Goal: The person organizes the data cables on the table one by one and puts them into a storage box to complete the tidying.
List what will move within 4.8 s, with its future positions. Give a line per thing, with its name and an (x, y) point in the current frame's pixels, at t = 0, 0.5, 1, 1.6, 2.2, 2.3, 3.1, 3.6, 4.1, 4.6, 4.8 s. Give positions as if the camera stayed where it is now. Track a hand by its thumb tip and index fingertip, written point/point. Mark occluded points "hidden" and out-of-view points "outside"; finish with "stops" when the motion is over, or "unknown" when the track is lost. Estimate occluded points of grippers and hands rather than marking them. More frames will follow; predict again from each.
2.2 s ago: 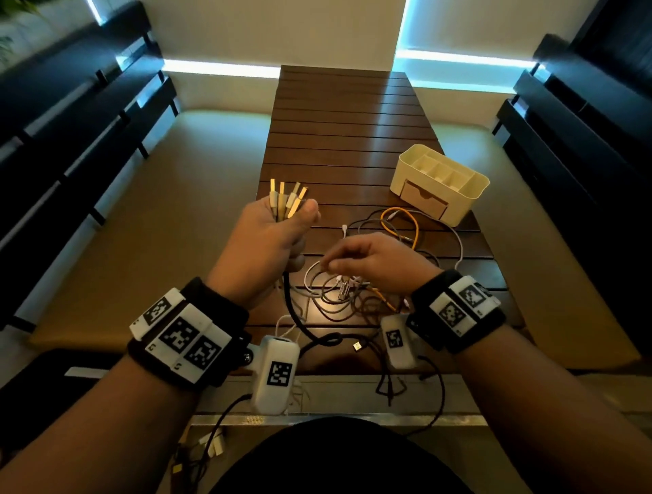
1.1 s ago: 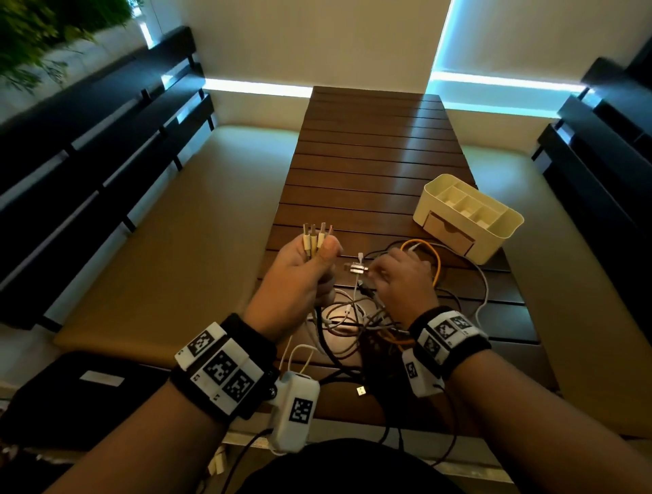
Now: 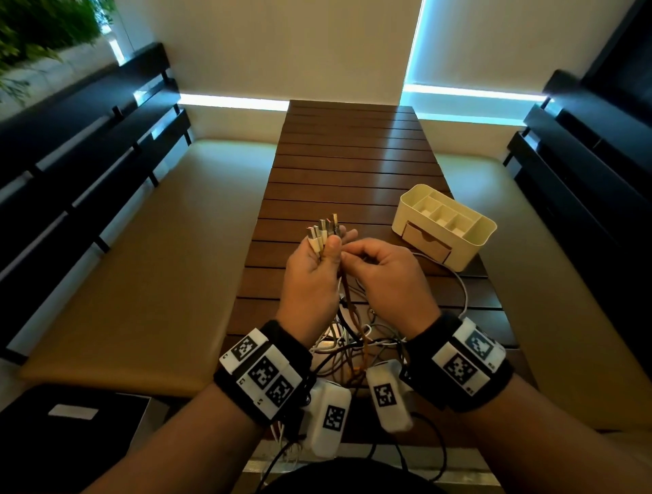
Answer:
bundle of USB cables: (321, 239) (309, 240) (268, 228) (254, 242) (287, 253) (280, 249) (308, 260) (274, 240) (282, 251) (255, 233) (256, 254)
orange cable: (351, 300) (334, 300) (319, 341) (290, 295) (289, 264) (293, 261) (311, 281) (314, 263) (302, 290) (303, 252) (308, 253)
left hand: (331, 239)/(344, 231) (322, 238)/(337, 237) (279, 216)/(297, 223) (297, 250)/(285, 248) (321, 263)/(311, 271) (312, 253)/(306, 263) (332, 275)/(328, 277) (301, 251)/(296, 259) (305, 261)/(303, 261) (287, 237)/(281, 252) (280, 261)/(275, 270)
right hand: (343, 252)/(334, 251) (330, 254)/(320, 252) (308, 279)/(310, 286) (344, 271)/(343, 281) (330, 260)/(320, 262) (331, 263)/(320, 260) (334, 266)/(331, 270) (350, 270)/(346, 278) (338, 279)/(334, 281) (353, 267)/(346, 277) (372, 256)/(365, 264)

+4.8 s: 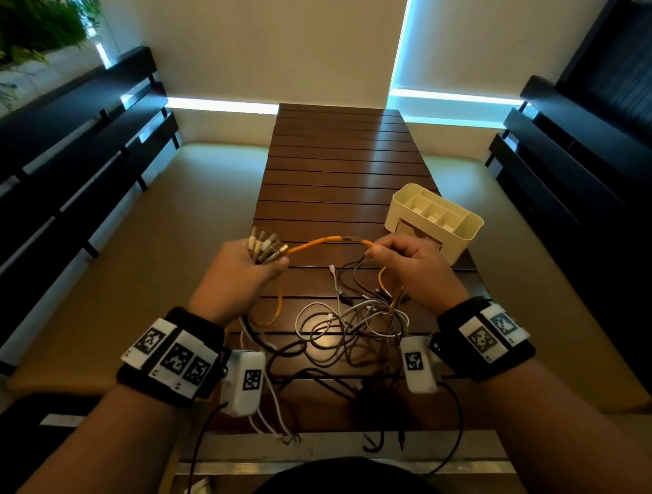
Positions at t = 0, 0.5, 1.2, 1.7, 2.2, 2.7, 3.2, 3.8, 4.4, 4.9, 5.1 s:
bundle of USB cables: (264, 249) (312, 249) (267, 229) (316, 248) (269, 237) (324, 250) (279, 242) (307, 250) (275, 283) (270, 313) (274, 319)
orange cable: (324, 240) (331, 249) (326, 224) (317, 316) (328, 237) (333, 297) (335, 229) (339, 250) (318, 281) (335, 323) (315, 323)
left hand: (286, 256)/(282, 264) (330, 254)/(325, 263) (288, 231)/(287, 247) (334, 255)/(331, 262) (288, 245)/(286, 258) (335, 259)/(327, 266) (294, 249)/(286, 262) (325, 258)/(315, 272) (299, 298)/(289, 310) (293, 332)/(282, 344) (298, 336)/(285, 350)
right hand: (373, 248)/(367, 256) (334, 249)/(334, 256) (369, 239)/(361, 250) (336, 256)/(336, 262) (368, 240)/(363, 254) (340, 246)/(341, 249) (383, 219)/(376, 232) (348, 248)/(342, 256) (355, 386)/(364, 364) (360, 313)/(365, 320) (375, 310)/(382, 286)

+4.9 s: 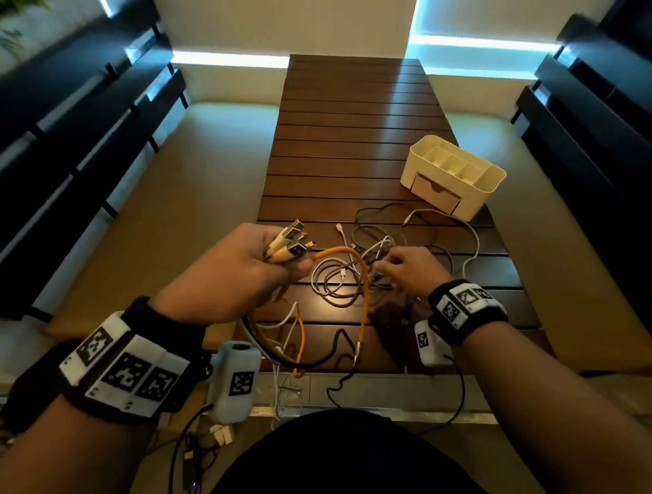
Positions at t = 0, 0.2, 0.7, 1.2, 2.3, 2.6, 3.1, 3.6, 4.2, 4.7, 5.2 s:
bundle of USB cables: (287, 244) (291, 252) (310, 252) (309, 242) (314, 215) (346, 230) (337, 214) (315, 206) (296, 211) (276, 205) (273, 213)
orange cable: (351, 255) (331, 257) (351, 258) (352, 248) (378, 308) (400, 325) (354, 310) (352, 325) (349, 319) (316, 306) (357, 319)
tangle of white and black cables: (362, 265) (367, 265) (376, 253) (373, 244) (377, 250) stops
left hand: (311, 263)/(300, 274) (314, 269)/(302, 282) (330, 268)/(318, 278) (331, 256)/(322, 267) (335, 225)/(335, 231) (369, 238)/(368, 243) (364, 212)/(370, 226) (339, 205)/(346, 218) (320, 208)/(325, 219) (302, 201)/(309, 212) (297, 209)/(300, 220)
right hand: (374, 261)/(380, 268) (389, 259)/(397, 237) (390, 226)/(391, 233) (398, 221)/(399, 196) (415, 311)/(419, 320) (407, 328)/(406, 314) (349, 351)/(345, 358) (375, 323)/(382, 310) (363, 346)/(357, 336) (316, 339)/(311, 345) (396, 228)/(394, 227)

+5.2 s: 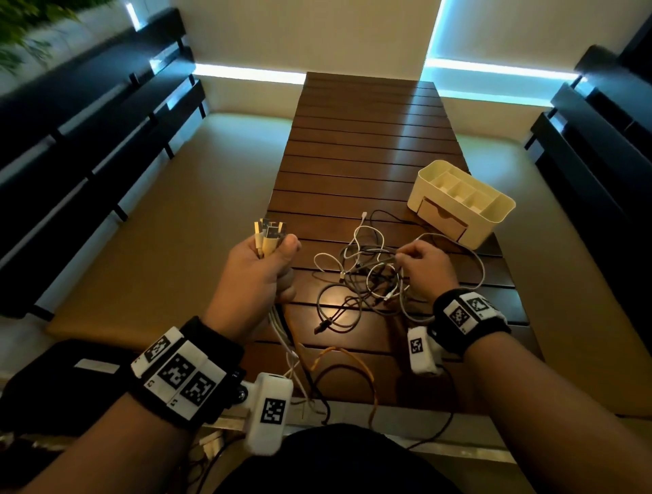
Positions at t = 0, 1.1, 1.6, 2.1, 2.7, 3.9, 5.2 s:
bundle of USB cables: (268, 239) (310, 226) (289, 215) (280, 217) (269, 221) (295, 219) (340, 226)
orange cable: (346, 355) (380, 324) (357, 326) (344, 326) (298, 339) (314, 340) (334, 331)
dark gray cable: (392, 280) (392, 280) (392, 280) (392, 280) (392, 280) (425, 226) (365, 233)
left hand: (292, 237)/(295, 247) (335, 223)/(332, 230) (312, 215)/(313, 218) (301, 217)/(303, 223) (290, 220)/(293, 226) (318, 220)/(319, 221) (364, 225)/(367, 240)
right hand: (397, 254)/(396, 253) (390, 260)/(394, 271) (413, 270)/(406, 273) (442, 276)/(437, 268) (401, 262)/(394, 260) (436, 234)/(438, 232) (364, 252)/(362, 226)

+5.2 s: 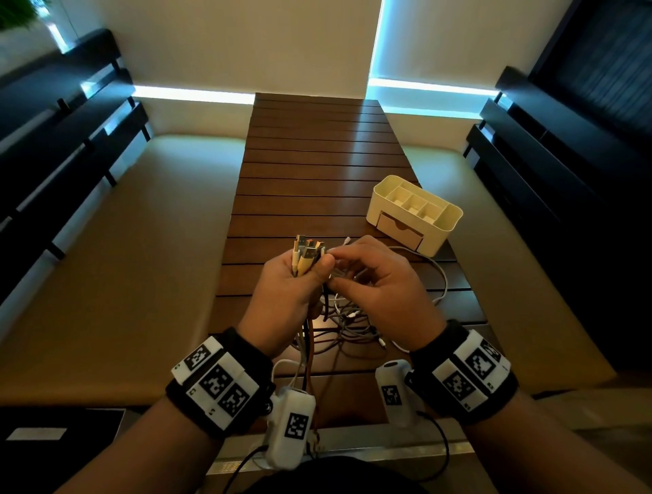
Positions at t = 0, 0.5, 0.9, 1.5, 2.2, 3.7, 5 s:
bundle of USB cables: (306, 258) (301, 262) (300, 260) (303, 257) (312, 255) (314, 270) (276, 261)
orange cable: (311, 367) (303, 371) (299, 369) (296, 374) (304, 379) (298, 392) (277, 405)
dark gray cable: (332, 267) (323, 269) (318, 262) (318, 248) (323, 247) (331, 272) (320, 269)
left hand: (329, 256)/(334, 269) (325, 259)/(330, 274) (322, 257)/(326, 278) (329, 260)/(323, 277) (334, 253)/(330, 265) (340, 283)/(337, 288) (296, 266)/(290, 274)
right hand: (332, 280)/(328, 255) (325, 271)/(326, 250) (324, 269)/(326, 255) (333, 258)/(331, 247) (334, 252)/(332, 244) (334, 271)/(331, 271) (348, 270)/(345, 276)

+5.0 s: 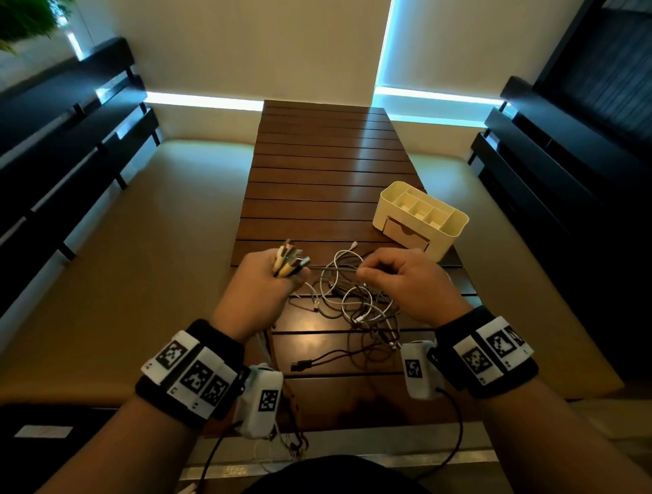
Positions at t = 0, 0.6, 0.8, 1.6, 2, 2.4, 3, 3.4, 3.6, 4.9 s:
bundle of USB cables: (288, 262) (284, 259) (317, 270) (329, 269) (276, 252) (320, 260) (297, 255) (314, 258) (287, 240) (310, 263)
orange cable: (288, 402) (285, 403) (290, 407) (293, 415) (283, 394) (290, 411) (282, 412) stops
dark gray cable: (334, 268) (331, 261) (342, 279) (348, 267) (335, 253) (341, 259) (340, 258) (338, 261) (334, 247) (342, 227)
left hand: (308, 266)/(301, 275) (305, 265)/(291, 280) (336, 282)/(326, 290) (348, 284)/(341, 290) (297, 264)/(277, 278) (340, 272)/(331, 279) (317, 263)/(310, 268) (337, 267)/(328, 276) (314, 244)/(297, 265) (330, 273)/(324, 281)
right hand: (359, 271)/(355, 277) (365, 265)/(361, 271) (346, 278)/(343, 281) (344, 266)/(339, 268) (374, 254)/(371, 264) (342, 252)/(342, 257) (361, 246)/(359, 251) (342, 256)/(338, 263) (352, 261)/(345, 273) (369, 228)/(363, 235)

